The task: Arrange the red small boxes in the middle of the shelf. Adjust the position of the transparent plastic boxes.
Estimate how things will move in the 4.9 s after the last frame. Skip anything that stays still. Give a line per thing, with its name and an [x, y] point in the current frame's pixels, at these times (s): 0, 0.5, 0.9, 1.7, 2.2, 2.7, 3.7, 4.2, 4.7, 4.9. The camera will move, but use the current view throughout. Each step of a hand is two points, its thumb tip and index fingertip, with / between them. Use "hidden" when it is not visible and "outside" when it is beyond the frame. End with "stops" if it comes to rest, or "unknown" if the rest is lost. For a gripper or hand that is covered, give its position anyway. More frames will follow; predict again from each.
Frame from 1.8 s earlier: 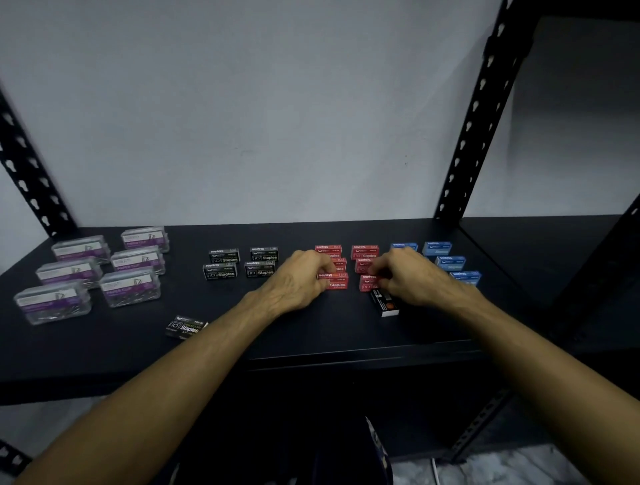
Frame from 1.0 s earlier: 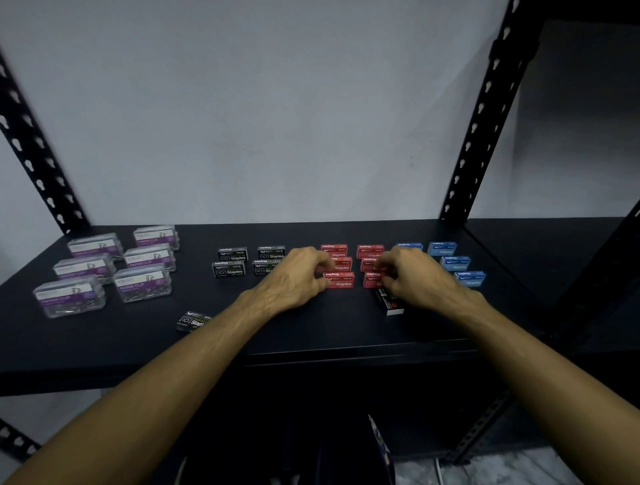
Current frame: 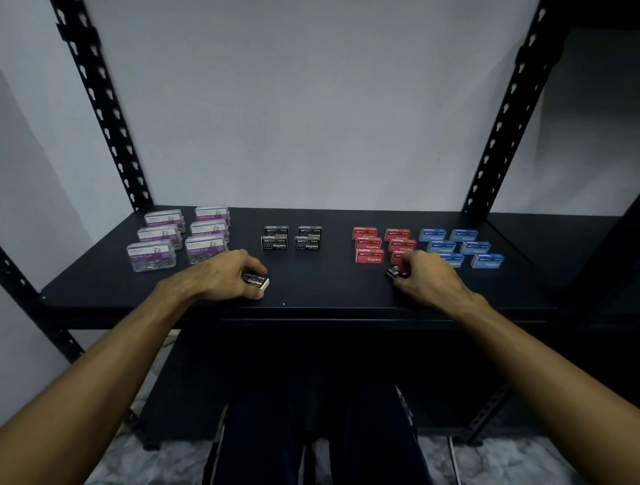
black staple box: [255, 281] [262, 281] [268, 276] [266, 278] [270, 256] stops
black staple box: [396, 272] [384, 277] [387, 274] [386, 273] [340, 259] [325, 261] [306, 254] [298, 251] hidden hidden
left hand: [262, 293]/[267, 273] [262, 290]/[271, 278] [273, 290]/[274, 270] [270, 284]/[273, 276] [270, 259]/[274, 250] [264, 258]/[272, 250] [267, 256]/[273, 248] [255, 237]/[255, 227] [158, 244]/[157, 228] [147, 252]/[147, 234]
right hand: [398, 278]/[404, 275] [390, 277]/[387, 273] [399, 277]/[385, 260] [388, 277]/[385, 271] [346, 258]/[338, 245] [324, 268]/[323, 261] [316, 253]/[310, 250] [298, 234]/[300, 222] [208, 238]/[206, 217] [196, 242]/[190, 220]

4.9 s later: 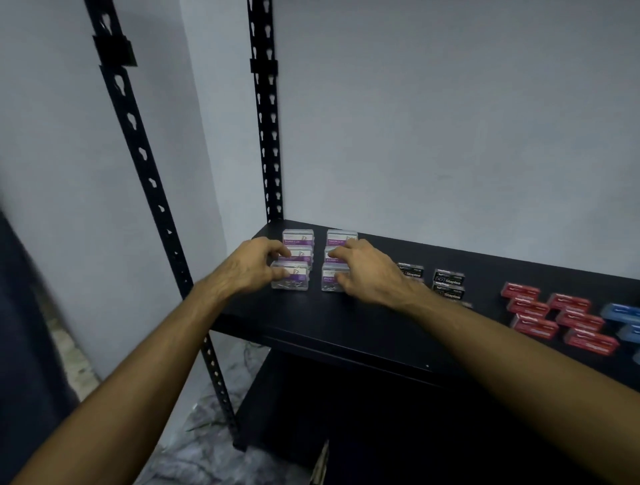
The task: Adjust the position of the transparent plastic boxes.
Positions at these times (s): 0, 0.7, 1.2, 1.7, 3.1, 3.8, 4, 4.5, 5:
clear paper clip box: [290, 277] [308, 286] [317, 295] stops
clear paper clip box: [335, 278] [355, 292] [356, 302] stops
clear paper clip box: [296, 256] [296, 256] [296, 256] [296, 256] [323, 280] stops
clear paper clip box: [334, 256] [334, 256] [334, 256] [334, 256] [359, 285] stops
left hand: [289, 273]/[289, 254] [306, 279]/[313, 269] [316, 288]/[324, 277] [286, 236]/[285, 231] [325, 266]/[335, 266] [317, 302]/[331, 269] [318, 302]/[331, 269] [318, 263]/[316, 238] [300, 231]/[300, 219]
right hand: [336, 271]/[331, 247] [360, 281]/[348, 270] [359, 293]/[347, 281] [353, 247]/[351, 239] [361, 271]/[351, 270] [355, 308]/[350, 264] [353, 307]/[350, 263] [346, 274]/[352, 240] [342, 233]/[336, 220]

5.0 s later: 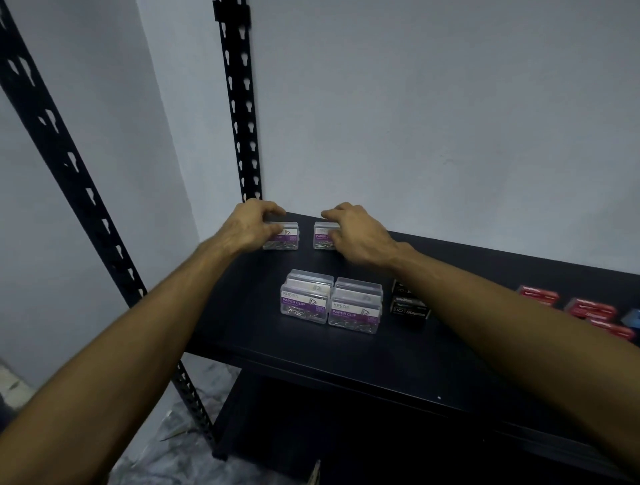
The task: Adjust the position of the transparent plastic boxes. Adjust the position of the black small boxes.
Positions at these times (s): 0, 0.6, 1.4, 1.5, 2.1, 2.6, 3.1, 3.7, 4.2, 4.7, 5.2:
clear paper clip box: [304, 304] [304, 304] [304, 304] [304, 304] [304, 304] [307, 304] [310, 307] [357, 322] stops
clear paper clip box: [310, 283] [310, 283] [310, 283] [310, 283] [310, 283] [311, 285] [312, 286] [319, 287] [326, 287] stops
clear paper clip box: [282, 236] [290, 237] [314, 266] [314, 268] [317, 269] [316, 270] [316, 270] [320, 270] stops
clear paper clip box: [326, 236] [321, 239] [354, 268] [356, 270] [360, 275] [357, 277] [366, 279] [431, 299] stops
black staple box: [410, 310] [410, 310] [410, 310] [410, 310] [410, 310] [410, 310] [410, 310] [410, 310] [417, 308] [420, 311] [425, 320]
black staple box: [474, 323] [474, 323] [474, 323] [474, 323] [474, 323] [474, 323] [474, 323] [474, 323] [462, 317] [453, 318] [455, 327]
left hand: [282, 224]/[282, 210] [289, 229]/[292, 218] [319, 253]/[323, 254] [318, 255]/[322, 255] [324, 288]/[323, 245] [306, 311]/[325, 254] [305, 318]/[322, 243] [420, 278]/[421, 262] [417, 305]/[415, 303] [429, 312]/[429, 305] [435, 323]/[434, 317]
right hand: [333, 228]/[325, 212] [329, 226]/[321, 223] [361, 255]/[351, 255] [362, 257]/[352, 259] [337, 297]/[348, 252] [345, 322]/[347, 266] [344, 317]/[350, 249] [454, 278]/[446, 263] [472, 318]/[471, 320] [461, 319]/[463, 327] [463, 328]/[458, 328]

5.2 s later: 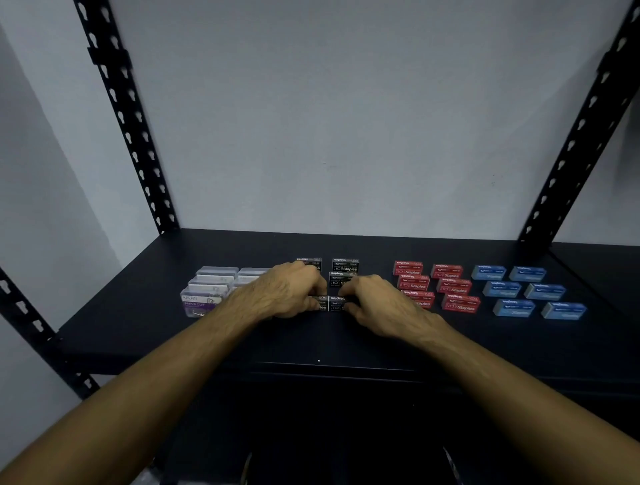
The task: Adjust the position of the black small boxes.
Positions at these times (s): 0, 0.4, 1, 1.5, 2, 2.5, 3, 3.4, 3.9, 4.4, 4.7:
black staple box: [339, 303] [342, 310] [348, 312] stops
black staple box: hidden hidden hidden [314, 278] [318, 279] [317, 288] [318, 301] stops
black staple box: [341, 279] [341, 279] [341, 279] [339, 279] [336, 279] [341, 287] [342, 302] [343, 301] stops
left hand: [321, 302]/[323, 298] [323, 311]/[325, 305] [330, 270]/[320, 265] [311, 276]/[311, 271] [318, 277]/[319, 277] [321, 276]/[325, 282] [323, 290]/[328, 295] [333, 305]/[328, 299] [322, 314]/[325, 300] [322, 256]/[316, 246] [312, 267]/[315, 257]
right hand: [344, 302]/[342, 304] [348, 309]/[343, 307] [345, 283]/[351, 280] [347, 275]/[346, 275] [343, 273]/[342, 281] [348, 275]/[341, 286] [349, 290]/[340, 298] [338, 316]/[339, 302] [343, 316]/[341, 304] [346, 267]/[347, 254] [348, 264]/[342, 256]

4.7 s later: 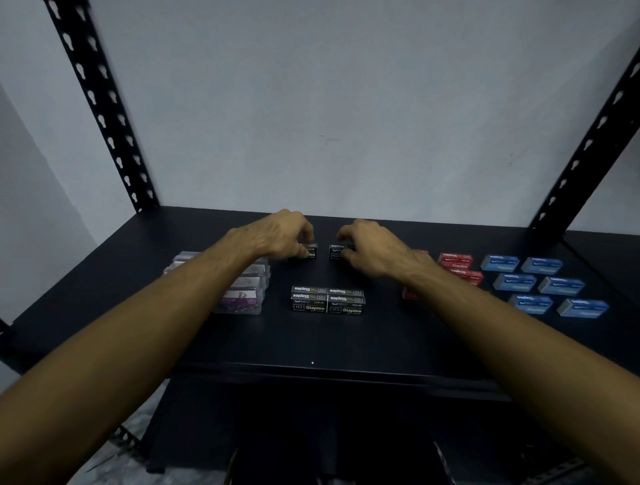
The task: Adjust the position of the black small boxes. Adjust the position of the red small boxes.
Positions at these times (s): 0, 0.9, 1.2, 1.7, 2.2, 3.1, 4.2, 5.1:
black staple box: [308, 251] [314, 270] [315, 283] [314, 290] [314, 289] [320, 290] stops
black staple box: [338, 252] [337, 270] [339, 283] [340, 290] [341, 288] [348, 288] stops
red staple box: [409, 294] [409, 294] hidden hidden hidden hidden [434, 294] [433, 308]
red staple box: [478, 300] [478, 300] [478, 300] [478, 300] [478, 300] hidden [462, 299] [459, 311]
left hand: [307, 254]/[309, 242] [320, 256]/[319, 267] [322, 271]/[317, 285] [327, 276]/[318, 290] [315, 309]/[320, 287] [381, 282]/[367, 240] [432, 294]/[433, 287] [433, 308]/[432, 299]
right hand: [347, 251]/[341, 241] [346, 257]/[334, 264] [348, 268]/[335, 280] [338, 278]/[333, 286] [340, 311]/[336, 287] [371, 280]/[375, 253] [463, 295]/[453, 292] [457, 306]/[445, 296]

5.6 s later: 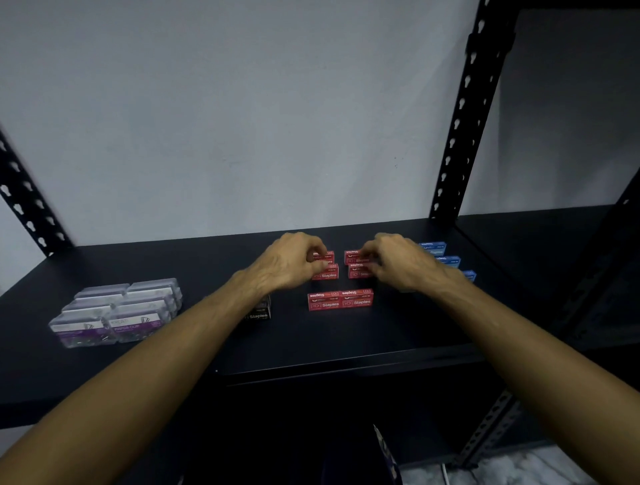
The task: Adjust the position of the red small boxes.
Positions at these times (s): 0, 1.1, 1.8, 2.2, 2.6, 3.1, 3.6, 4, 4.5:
red staple box: [326, 272] [323, 286] [327, 294] [328, 290] [324, 292] stops
red staple box: [358, 271] [346, 284] [351, 290] stops
red staple box: [354, 257] [354, 257] [354, 257] [354, 257] [354, 257] [354, 257] [351, 257] [341, 258] [342, 259]
left hand: [329, 263]/[326, 253] [329, 273]/[333, 279] [331, 281]/[338, 285] [339, 298]/[336, 291] [328, 306]/[331, 290] [329, 251]/[324, 245] [326, 256]/[326, 252] [327, 256]/[329, 252] [326, 247]/[330, 254]
right hand: [366, 263]/[359, 253] [347, 272]/[345, 283] [349, 279]/[345, 284] [348, 303]/[344, 292] [347, 304]/[342, 294] [356, 261]/[349, 247] [356, 251]/[352, 250] [346, 254]/[341, 252] [347, 249]/[337, 249]

